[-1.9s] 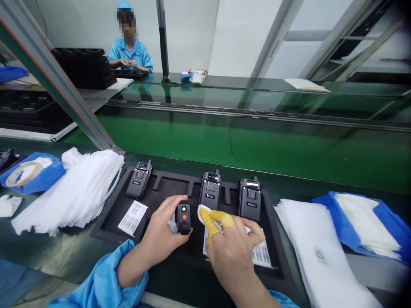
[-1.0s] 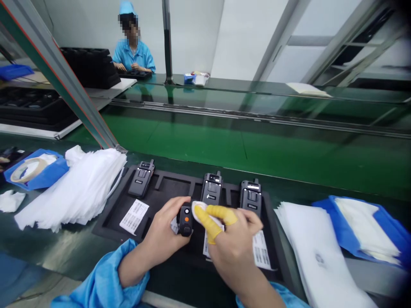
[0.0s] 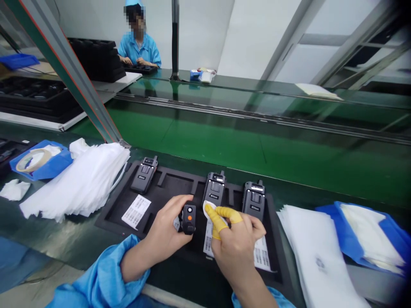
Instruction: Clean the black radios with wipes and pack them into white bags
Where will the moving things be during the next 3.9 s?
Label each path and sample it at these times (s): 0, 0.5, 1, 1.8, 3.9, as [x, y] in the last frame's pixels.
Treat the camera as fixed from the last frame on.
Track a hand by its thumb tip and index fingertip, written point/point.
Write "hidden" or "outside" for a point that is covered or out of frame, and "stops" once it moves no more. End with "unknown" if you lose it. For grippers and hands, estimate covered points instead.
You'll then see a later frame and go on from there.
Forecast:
small white wipe: [208, 209] [192, 206] [200, 214] [200, 216] [277, 217]
right hand: [224, 224]/[209, 215] [210, 222]/[194, 216] [214, 232]/[200, 229] [217, 229]/[202, 222] [297, 236]/[285, 232]

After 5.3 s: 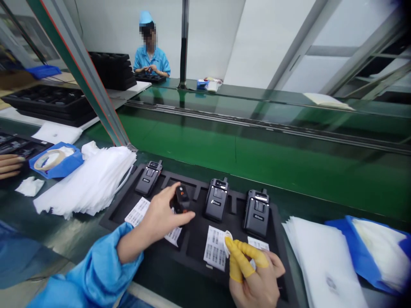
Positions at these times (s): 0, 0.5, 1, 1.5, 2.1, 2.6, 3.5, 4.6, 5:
black radio: [180, 198] [187, 185] [181, 187] stops
black radio: [148, 178] [148, 178] [153, 172] [180, 221] [186, 236] [187, 238] [184, 241] [188, 237] [189, 236]
small white wipe: [228, 239] [229, 240] [228, 238] [223, 238] [194, 227] [199, 229] [193, 235] [199, 225] [203, 231]
left hand: [190, 211]/[182, 182] [192, 181]/[176, 159] [159, 180]/[148, 168] [179, 230]/[182, 202] [184, 244]/[195, 219] [187, 245]/[197, 220] [185, 245]/[194, 222] [187, 241]/[195, 219] [184, 242]/[193, 217]
right hand: [235, 254]/[228, 246] [238, 255]/[230, 247] [237, 254]/[230, 248] [237, 253]/[225, 242] [213, 241]/[194, 229] [211, 251]/[199, 245] [219, 254]/[197, 254] [211, 247]/[199, 246] [216, 249]/[205, 247]

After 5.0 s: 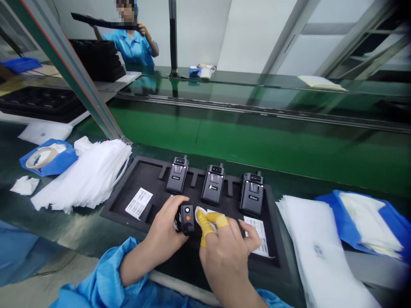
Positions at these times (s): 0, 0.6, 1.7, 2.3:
small white wipe: [200, 214] [206, 218] [204, 224] [203, 224]
right hand: [212, 228]/[202, 227] [219, 232]/[213, 236] [217, 239]/[206, 230] [215, 239]/[207, 238]

